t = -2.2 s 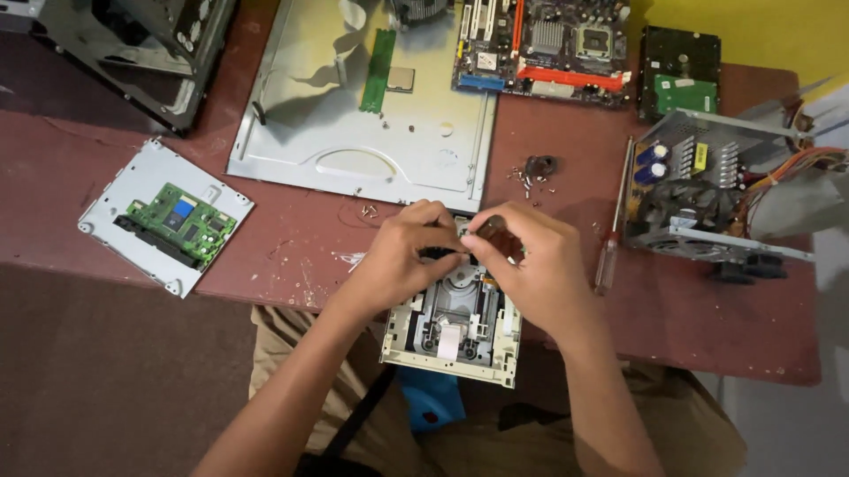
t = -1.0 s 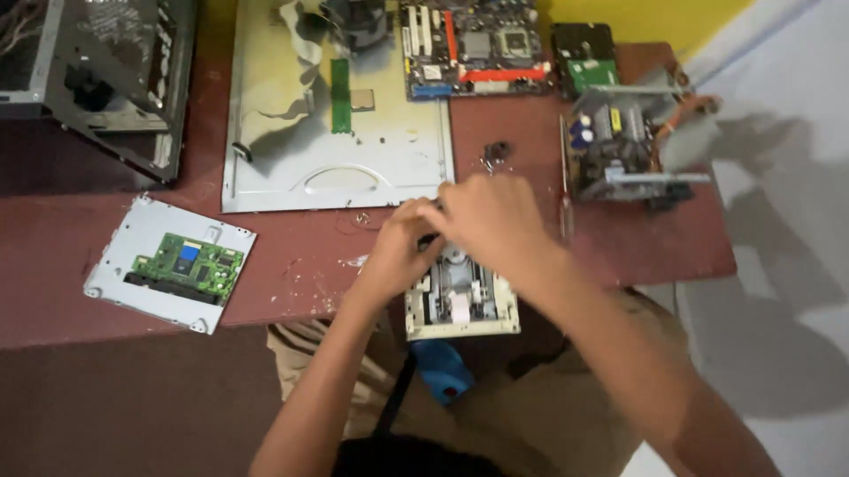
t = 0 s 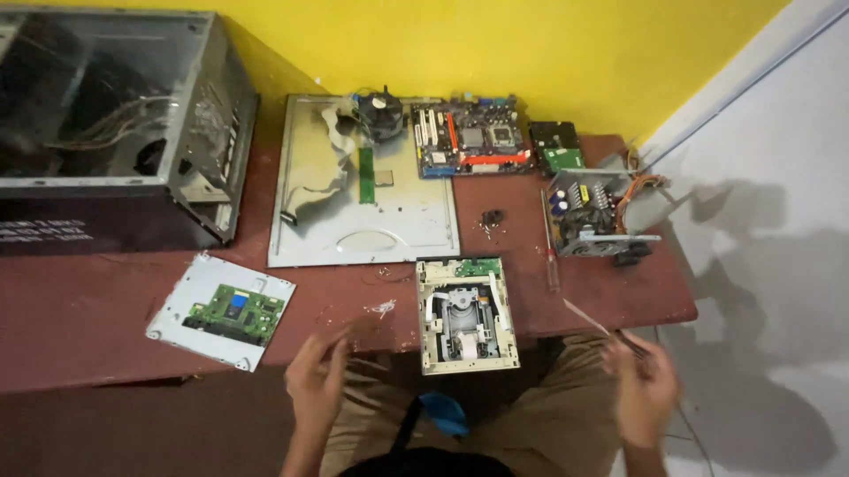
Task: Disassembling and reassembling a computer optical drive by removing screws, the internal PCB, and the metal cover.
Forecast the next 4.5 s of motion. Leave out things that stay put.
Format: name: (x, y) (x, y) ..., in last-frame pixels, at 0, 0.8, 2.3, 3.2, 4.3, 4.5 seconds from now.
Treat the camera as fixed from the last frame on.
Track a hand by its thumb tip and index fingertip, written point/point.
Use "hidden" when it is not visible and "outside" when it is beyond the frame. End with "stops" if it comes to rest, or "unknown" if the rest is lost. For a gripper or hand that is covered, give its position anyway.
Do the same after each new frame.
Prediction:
small amber-handled screwdriver: (610, 333) (529, 286) stops
left hand: (338, 345)/(345, 336) (419, 318)/(409, 288) (455, 350)/(461, 329) (460, 326)/(454, 293) (243, 325)/(182, 314) (238, 318)/(176, 311)
right hand: (619, 347)/(621, 338) (530, 315)/(530, 302) (511, 378)/(506, 380) (513, 378)/(505, 386) (510, 376)/(501, 375) (515, 378)/(507, 375)

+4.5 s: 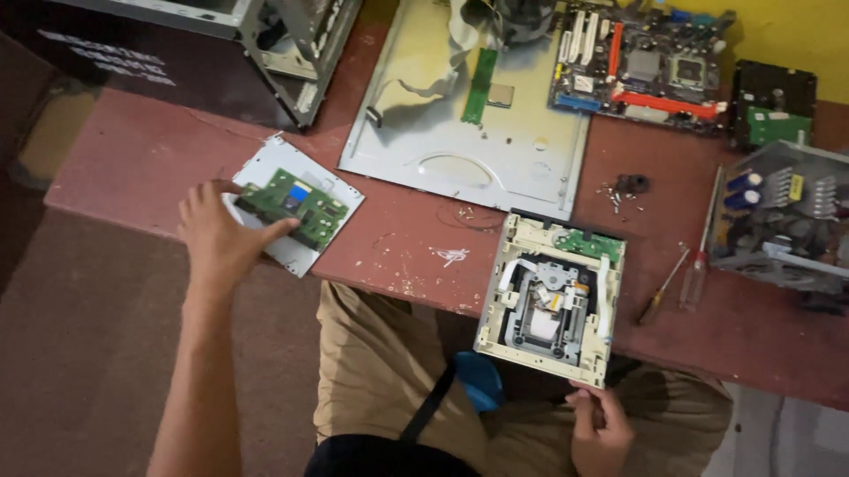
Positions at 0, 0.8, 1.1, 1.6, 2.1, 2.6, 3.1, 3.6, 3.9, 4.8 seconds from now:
green drive circuit board with blue pad: (292, 209) (539, 418) (540, 403) (483, 316) (528, 296) (546, 308) stops
left hand: (293, 219)/(234, 191) (543, 381)/(520, 380) (544, 399)/(547, 352) (469, 320)/(461, 319) (520, 295)/(510, 303) (535, 306)/(537, 299) (536, 307)/(535, 304) (538, 310)/(533, 313) (537, 308)/(535, 311) (541, 310)/(544, 287)
right hand: (586, 392)/(577, 384) (578, 415)/(578, 377) (583, 414)/(583, 404) (606, 363)/(625, 336) (608, 348)/(602, 326) (602, 332)/(595, 331) (603, 328)/(595, 333) (604, 326)/(597, 331) stops

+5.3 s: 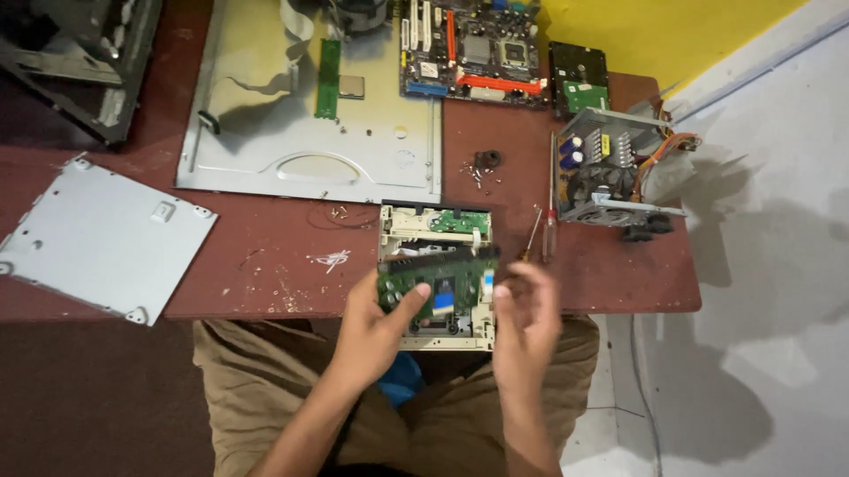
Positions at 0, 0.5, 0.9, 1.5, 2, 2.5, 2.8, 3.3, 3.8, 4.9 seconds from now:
green drive circuit board with blue pad: (436, 285) (428, 217) (422, 206) stops
left hand: (423, 285)/(423, 269) (390, 214)/(398, 228) (386, 210)/(399, 202) (389, 217)/(401, 201) (389, 216)/(401, 203) (392, 221)/(398, 214) (390, 220)/(398, 214) (388, 221)/(397, 212) (391, 229)/(392, 225) (398, 227)/(395, 247)
right hand: (503, 288)/(518, 276) (415, 310)/(417, 278) (387, 296)/(374, 270) (408, 263)/(409, 256) (402, 264)/(408, 254) (410, 257)/(434, 256) (410, 258)/(432, 257) (408, 259)/(427, 257) (412, 259)/(432, 260) (421, 251)/(441, 268)

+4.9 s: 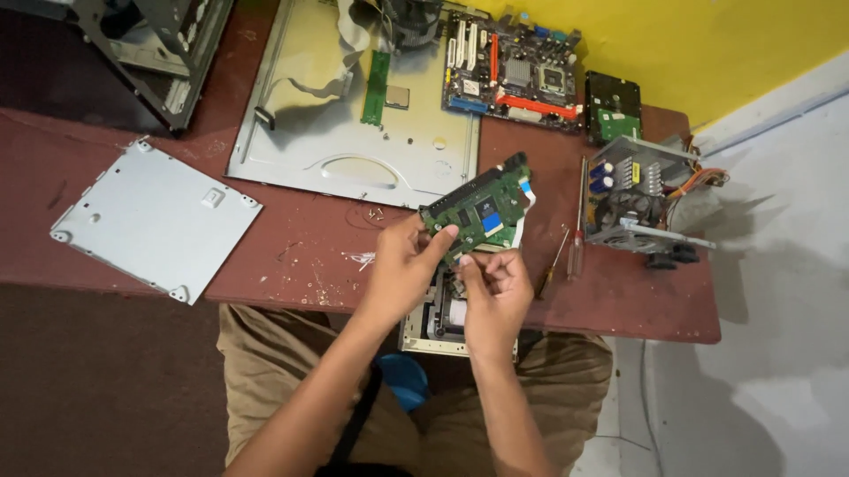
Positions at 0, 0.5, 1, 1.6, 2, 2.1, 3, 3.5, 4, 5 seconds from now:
green drive circuit board with blue pad: (478, 209) (483, 318) (475, 330) (472, 334) (470, 333) (469, 333) (467, 330) stops
left hand: (448, 232)/(442, 250) (437, 311)/(472, 309) (429, 334)/(470, 332) (428, 338)/(461, 332) (439, 374)/(456, 337) (441, 369)/(454, 336) (434, 357)/(453, 333) (432, 355)/(452, 332) (433, 355)/(454, 328) (448, 363)/(458, 322)
right hand: (467, 257)/(486, 275) (550, 249)/(521, 250) (448, 276)/(447, 292) (433, 295)/(473, 314) (432, 290)/(478, 301) (432, 294)/(445, 303) (432, 305)/(455, 315) (432, 306)/(453, 309) (534, 296)/(531, 274) (512, 347)/(522, 320)

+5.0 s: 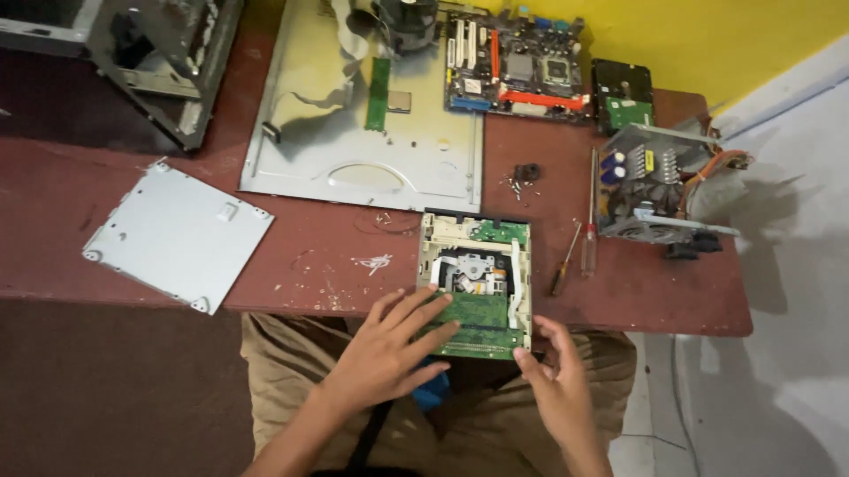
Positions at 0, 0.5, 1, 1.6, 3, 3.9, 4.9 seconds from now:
square silver metal drive cover: (178, 237) (178, 237) (176, 263) (283, 289) (473, 294) (475, 286) (474, 286)
left hand: (451, 366)/(459, 325) (447, 364)/(456, 330) (186, 343)/(198, 326) (164, 329)/(137, 333) (418, 304)/(434, 306) (458, 363)/(451, 292) (453, 353)/(449, 289)
right hand: (519, 347)/(530, 320) (520, 345)/(531, 321) (585, 359)/(591, 345) (543, 390)/(536, 354) (524, 315)/(535, 276) (523, 303)/(532, 269) (485, 358)/(509, 286)

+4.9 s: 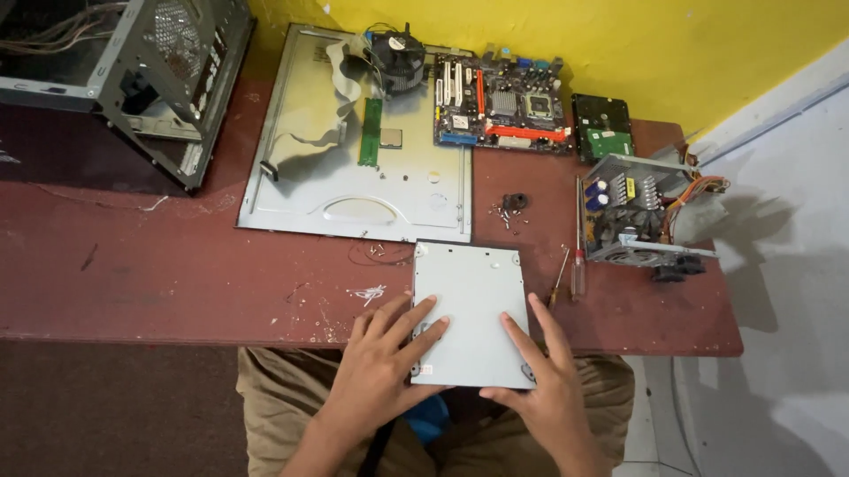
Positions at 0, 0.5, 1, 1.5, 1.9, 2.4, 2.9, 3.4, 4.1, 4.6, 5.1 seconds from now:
small amber-handled screwdriver: (557, 284) (557, 284) (557, 284) (557, 284) (557, 284) (557, 284) (557, 284) (557, 284) (558, 289) (550, 288) (559, 355)
small silver screw: hidden hidden hidden hidden hidden hidden hidden (371, 250) (421, 372) (417, 363) (413, 362)
left hand: (452, 382)/(446, 318) (457, 386)/(445, 319) (456, 386)/(446, 319) (459, 393)/(431, 301) (460, 385)/(449, 323) (366, 273)/(372, 253) (363, 251)/(373, 247) (369, 256)/(366, 257) (429, 370)/(428, 364) (414, 364)/(416, 364) (407, 366)/(414, 362)
right hand: (484, 387)/(505, 313) (477, 389)/(499, 314) (475, 388)/(499, 314) (476, 387)/(500, 312) (488, 388)/(523, 318) (558, 330)/(560, 308) (534, 324)/(539, 306) (537, 324)/(541, 304) (546, 316)/(555, 307) (553, 316)/(556, 304) (599, 360)/(581, 354)

